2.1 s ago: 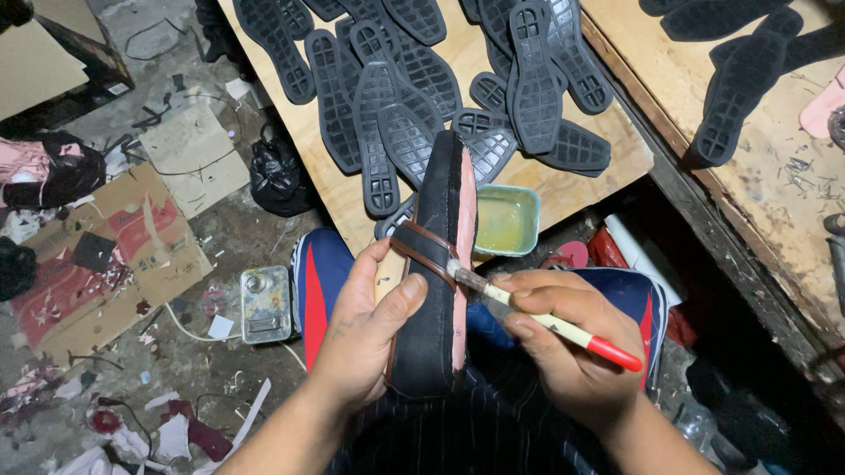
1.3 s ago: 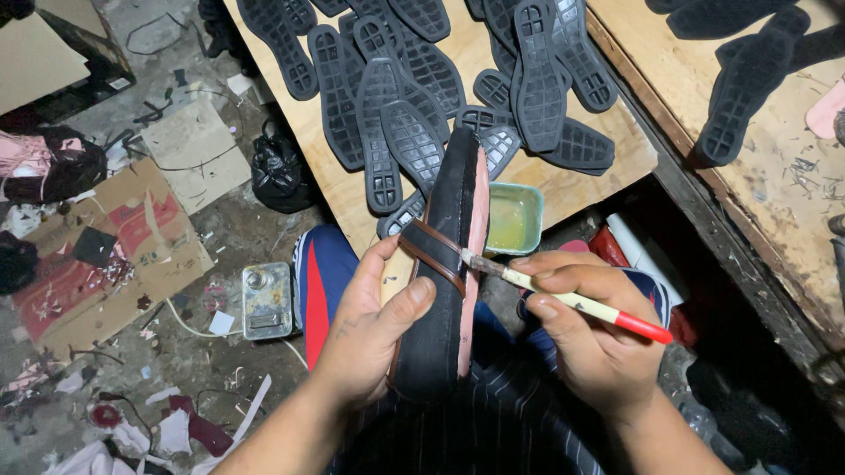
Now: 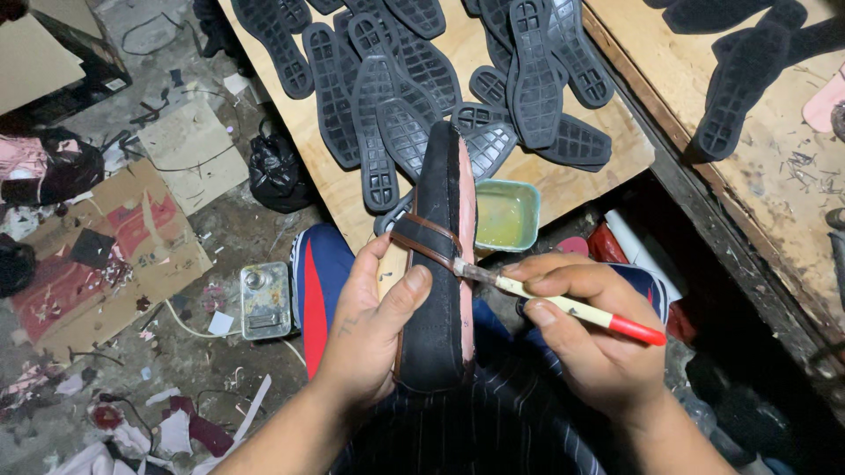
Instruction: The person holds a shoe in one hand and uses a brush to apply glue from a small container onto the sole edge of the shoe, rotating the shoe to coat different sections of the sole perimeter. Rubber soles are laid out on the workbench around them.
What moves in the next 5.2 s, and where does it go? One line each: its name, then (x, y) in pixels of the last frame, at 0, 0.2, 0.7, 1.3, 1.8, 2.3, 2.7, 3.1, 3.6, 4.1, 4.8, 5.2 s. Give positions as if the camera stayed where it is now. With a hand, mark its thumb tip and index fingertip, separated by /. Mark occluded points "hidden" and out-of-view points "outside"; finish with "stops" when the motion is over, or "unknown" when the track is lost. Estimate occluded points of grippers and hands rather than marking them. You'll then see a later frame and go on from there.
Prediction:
black loafer with brown trim: (432, 260) (431, 258) (435, 252) (435, 258) (436, 252) (429, 234) (428, 231) (424, 228) (401, 233) (385, 233) (313, 313) (293, 336)
cream brush with red tip: (560, 302) (530, 320) (571, 315) (562, 333) (555, 323) (563, 349) (546, 336) (541, 354) (669, 299) (652, 278) (561, 231) (527, 211)
left hand: (419, 271)/(410, 229) (413, 265)/(407, 231) (424, 275)/(405, 222) (418, 277)/(405, 227) (422, 274)/(407, 223) (422, 265)/(404, 211) (422, 266)/(400, 208) (412, 260)/(396, 209) (349, 226)/(434, 214) (320, 250)/(404, 217) (255, 317)/(327, 306) (228, 346)/(285, 343)
right hand: (538, 308)/(540, 290) (511, 324)/(521, 305) (544, 321)/(556, 305) (535, 333)/(546, 316) (531, 325)/(542, 303) (531, 343)/(542, 327) (517, 333)/(533, 315) (519, 360)/(526, 344) (696, 315)/(668, 300) (680, 287)/(651, 281) (553, 234)/(565, 221) (514, 218)/(527, 206)

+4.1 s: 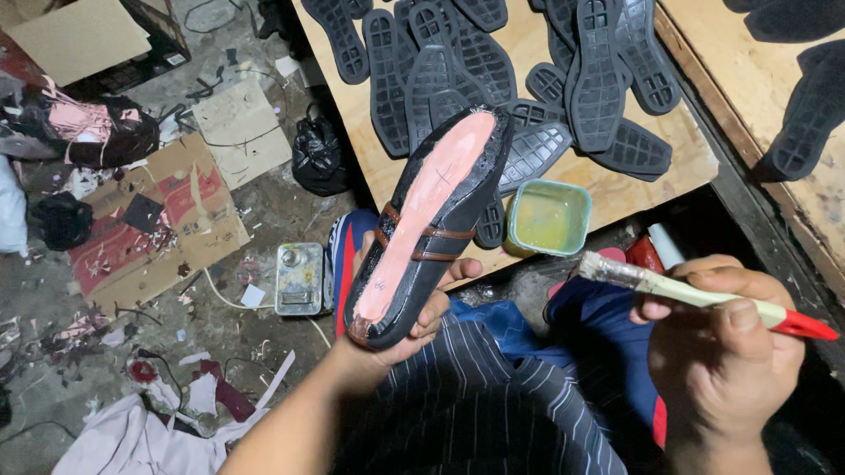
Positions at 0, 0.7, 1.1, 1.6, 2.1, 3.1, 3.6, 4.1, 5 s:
black loafer with brown trim: (428, 224) (346, 295) (323, 315) (314, 301) (368, 252) (523, 192) (522, 191) (526, 198) (509, 191)
cream brush with red tip: (706, 298) (605, 239) (570, 215) (617, 228) (654, 259) (646, 357) (636, 354) (658, 335) (632, 372)
left hand: (363, 235)/(447, 210) (292, 293)/(359, 290) (263, 318)/(315, 321) (289, 365)/(264, 309) (357, 330)/(309, 254) (507, 295)/(485, 232) (504, 297)/(487, 240) (508, 307)/(489, 246) (503, 297)/(483, 230)
right hand: (738, 311)/(704, 301) (597, 241)/(611, 229) (556, 222)/(572, 210) (608, 232)/(614, 221) (677, 241)/(654, 240) (613, 352)/(640, 329) (599, 350)/(626, 325) (620, 327)/(654, 303) (588, 364)/(620, 341)

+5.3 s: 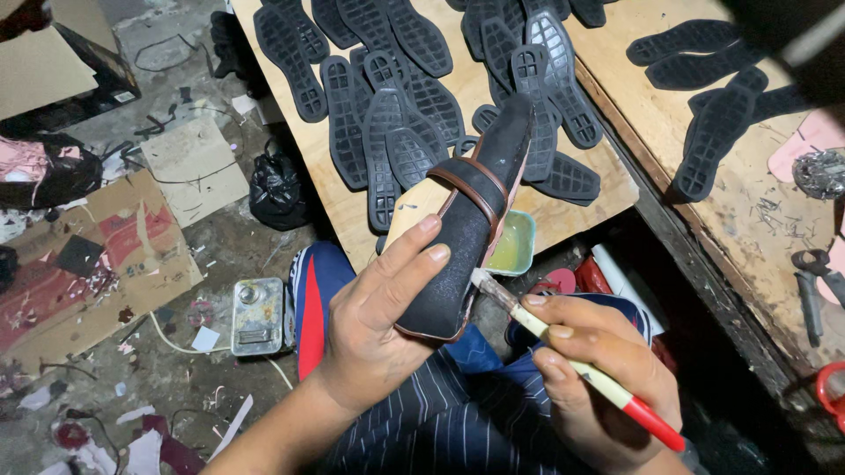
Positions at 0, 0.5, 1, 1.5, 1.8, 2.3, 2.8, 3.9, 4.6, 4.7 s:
black loafer with brown trim: (463, 218) (458, 218) (471, 231) (473, 235) (475, 238) (473, 233) (469, 229) (475, 243) (478, 250) (477, 250)
cream brush with red tip: (574, 359) (560, 376) (568, 362) (563, 377) (581, 362) (571, 380) (575, 383) (564, 367) (556, 370) (559, 373)
left hand: (464, 314)/(442, 250) (463, 311)/(438, 237) (469, 308)/(444, 237) (461, 318)/(442, 234) (476, 311)/(447, 239) (470, 315)/(447, 242) (467, 314)/(447, 243) (472, 318)/(447, 234) stops
right hand: (543, 356)/(561, 331) (527, 375)/(551, 351) (537, 365)/(560, 344) (528, 379)/(550, 357) (543, 360)/(567, 339) (529, 373)/(558, 356) (535, 377)/(564, 360) (531, 369)/(555, 345) (523, 372)/(548, 353) (522, 375)/(548, 356)

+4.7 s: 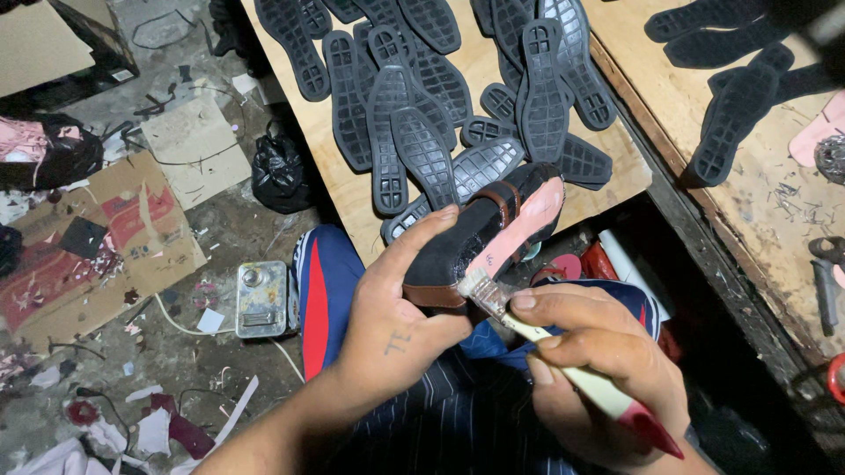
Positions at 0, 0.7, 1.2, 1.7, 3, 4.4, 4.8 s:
black loafer with brown trim: (485, 235) (346, 248) (355, 267) (395, 242) (429, 268) (422, 275) (421, 273)
cream brush with red tip: (568, 362) (550, 223) (558, 227) (578, 256) (573, 298) (584, 317) (583, 319)
left hand: (469, 315)/(453, 214) (227, 243)/(292, 219) (291, 230)/(329, 221) (339, 207)/(397, 205) (405, 283)/(433, 201) (398, 302)/(430, 208) (401, 302)/(425, 209)
right hand: (529, 363)/(557, 344) (536, 227)/(544, 216) (555, 226)/(557, 215) (584, 249)/(570, 249) (563, 309)/(588, 276) (563, 315)/(589, 285) (559, 317)/(584, 287)

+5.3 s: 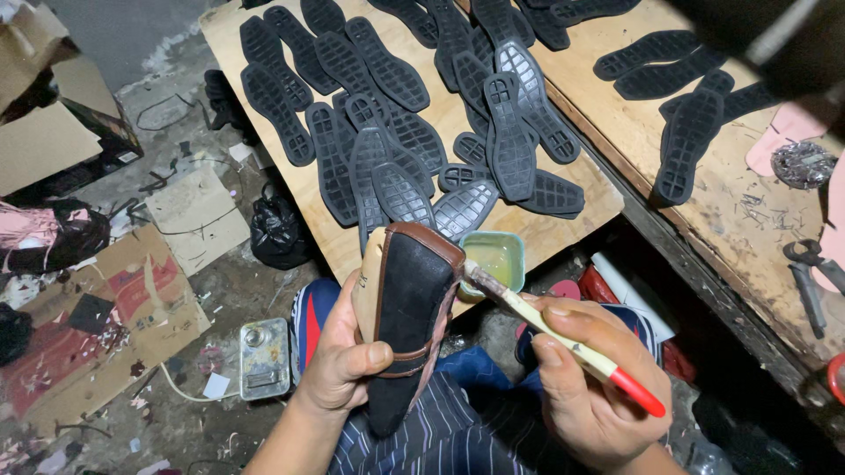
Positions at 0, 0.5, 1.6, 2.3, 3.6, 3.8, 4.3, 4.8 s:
black loafer with brown trim: (408, 321) (408, 323) (404, 329) (405, 332) (380, 340) (394, 344) (406, 339) (360, 341)
cream brush with red tip: (561, 336) (542, 347) (540, 321) (558, 315) (589, 345) (565, 317) (522, 337) (650, 335)
left hand: (384, 350)/(406, 262) (386, 344)/(406, 270) (385, 318)/(400, 274) (388, 331)/(395, 281) (323, 317)/(415, 304) (336, 313)/(416, 288) (373, 318)/(404, 282) (322, 298)/(410, 300)
right hand: (546, 338)/(562, 311) (521, 347)/(542, 319) (520, 325)/(534, 301) (540, 323)/(552, 295) (572, 357)/(576, 329) (544, 326)/(545, 300) (506, 348)/(503, 324) (654, 362)/(634, 331)

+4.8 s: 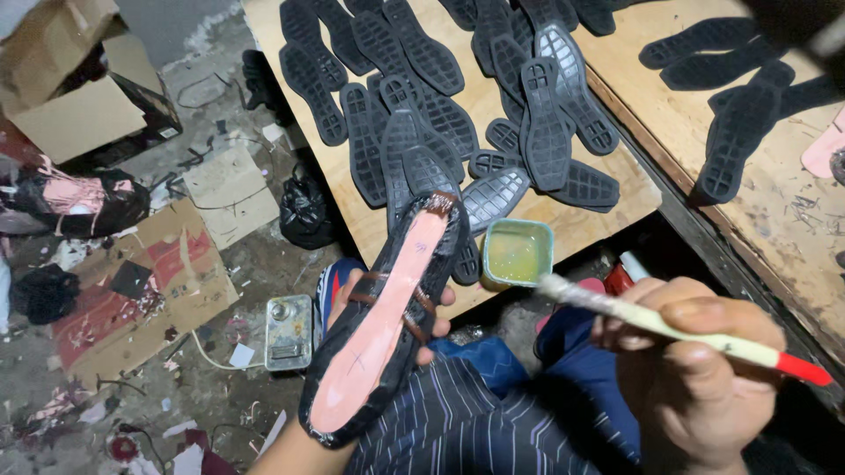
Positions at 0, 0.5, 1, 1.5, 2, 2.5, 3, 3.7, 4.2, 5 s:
black loafer with brown trim: (383, 319) (372, 326) (401, 262) (474, 301) (461, 256) (463, 237) (456, 232) (451, 236) (452, 239) (465, 250)
cream brush with red tip: (683, 331) (631, 293) (531, 286) (643, 235) (627, 304) (586, 323) (562, 352) (555, 370) (554, 357) (584, 361)
left hand: (348, 275)/(434, 283) (337, 273)/(426, 280) (358, 278)/(386, 214) (395, 353)/(391, 266) (448, 337)/(404, 259) (470, 311)/(438, 264) (466, 307)/(440, 252) (460, 310)/(433, 247) (463, 312)/(436, 244) (464, 306)/(440, 249)
right hand: (685, 358)/(666, 326) (636, 314)/(626, 282) (546, 316)/(526, 268) (669, 261)/(642, 216) (627, 319)/(614, 284) (568, 331)/(565, 299) (540, 354)/(545, 326) (532, 375)/(538, 346) (531, 361)/(536, 335) (549, 368)/(564, 345)

